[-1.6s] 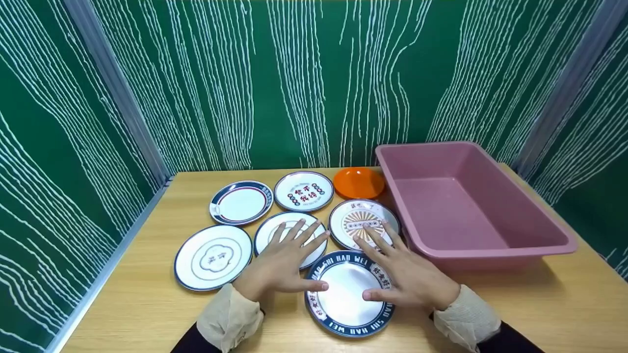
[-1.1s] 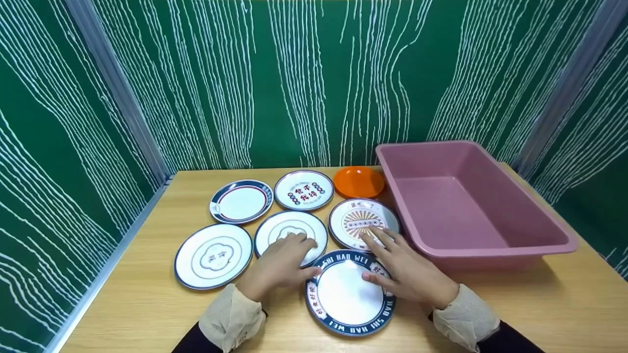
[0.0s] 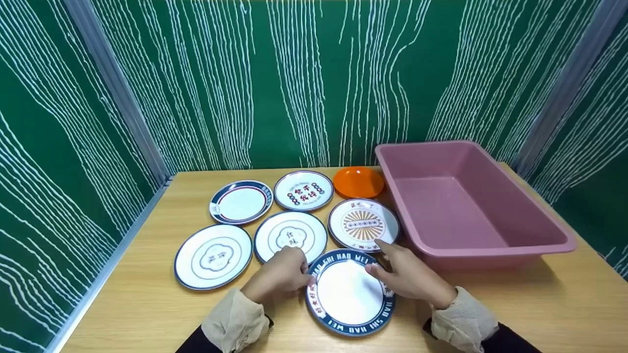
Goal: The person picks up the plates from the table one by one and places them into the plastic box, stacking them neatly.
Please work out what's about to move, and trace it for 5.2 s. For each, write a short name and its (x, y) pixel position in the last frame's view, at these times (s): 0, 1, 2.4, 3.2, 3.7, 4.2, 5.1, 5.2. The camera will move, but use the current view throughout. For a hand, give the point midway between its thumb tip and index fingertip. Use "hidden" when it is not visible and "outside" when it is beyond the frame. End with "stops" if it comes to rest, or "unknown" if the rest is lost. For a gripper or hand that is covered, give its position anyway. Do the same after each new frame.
white plate with wide blue lettered rim: (349, 292) (341, 288) (352, 259) (406, 209) (442, 188) (461, 185) (452, 206) (452, 208)
left hand: (321, 280) (321, 255) (293, 226) (227, 226) (223, 240) (220, 242) (200, 247) (200, 248)
right hand: (382, 250) (376, 255) (397, 231) (461, 193) (493, 182) (512, 182) (498, 203) (496, 205)

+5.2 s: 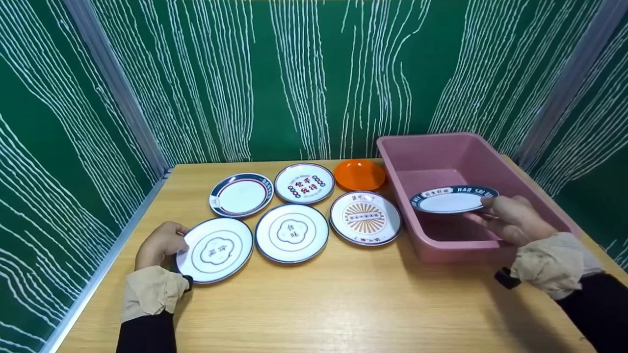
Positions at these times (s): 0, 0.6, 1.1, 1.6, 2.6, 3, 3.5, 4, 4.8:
white plate with wide blue lettered rim: (454, 201) (446, 209) (445, 213) stops
white plate with flower outline: (215, 250) (215, 250) (214, 250) (215, 251) (214, 243) (210, 232) (217, 201) (235, 182) (269, 168)
left hand: (200, 241) (200, 242) (199, 241) (198, 243) (198, 222) (195, 209) (195, 189) (211, 178) (244, 178)
right hand: (499, 198) (483, 209) (480, 206) (479, 207) (475, 192) (473, 186) (453, 175) (421, 168) (375, 176)

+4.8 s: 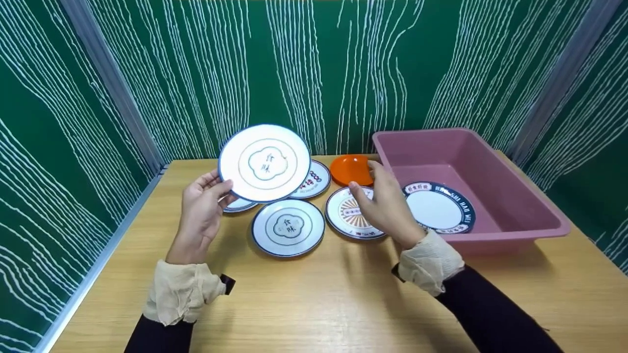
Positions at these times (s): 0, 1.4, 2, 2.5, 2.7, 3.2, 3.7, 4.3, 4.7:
white plate with flower outline: (265, 163) (304, 175) (319, 170) (343, 167) (353, 167) (382, 164) (414, 160) (442, 173) (441, 183)
left hand: (241, 173) (288, 194) (287, 192) (278, 206) (276, 213) (269, 224) (271, 229) stops
right hand: (370, 171) (353, 178) (369, 170) (393, 167) (403, 169) (433, 169) (464, 169) (489, 181) (488, 188)

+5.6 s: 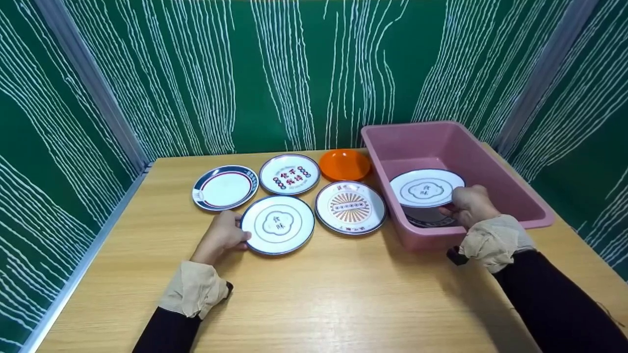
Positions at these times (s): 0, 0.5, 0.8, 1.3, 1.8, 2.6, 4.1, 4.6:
white plate with flower outline: (278, 225) (278, 225) (278, 225) (277, 224) (277, 225) (279, 222) (284, 187) (283, 176)
left hand: (260, 226) (260, 227) (260, 227) (260, 227) (260, 227) (259, 216) (260, 184) (259, 180)
right hand: (460, 195) (451, 199) (450, 192) (449, 188) (453, 189) (460, 187) (446, 158) (411, 155)

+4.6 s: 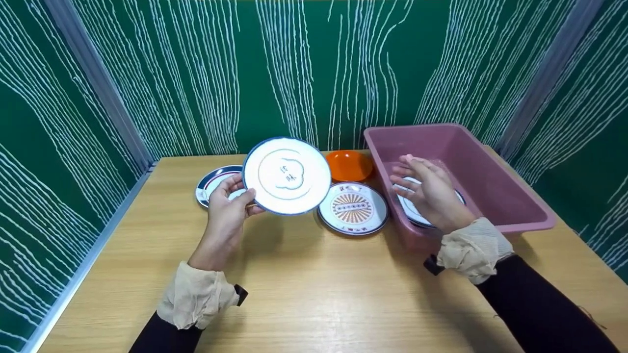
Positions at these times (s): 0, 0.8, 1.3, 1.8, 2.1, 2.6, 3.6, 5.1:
white plate with flower outline: (286, 176) (308, 177) (317, 184) (328, 183) (344, 175) (373, 163) (438, 169) hidden
left hand: (262, 180) (286, 193) (295, 201) (305, 201) (307, 205) (318, 214) (328, 207) (335, 210)
right hand: (413, 156) (367, 178) (368, 183) (380, 182) (394, 176) (424, 168) (486, 174) unknown

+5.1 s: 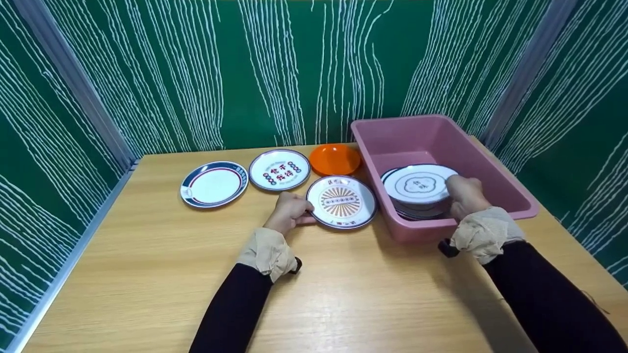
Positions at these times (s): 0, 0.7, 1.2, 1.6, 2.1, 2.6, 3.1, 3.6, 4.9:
white plate with orange sunburst: (341, 202) (339, 198) (339, 185) (335, 181) (328, 151) (329, 132) (338, 131) (343, 142) (359, 149)
left hand: (324, 204) (324, 188) (323, 171) (320, 162) (310, 138) (311, 133) (321, 141) (333, 155) (312, 161)

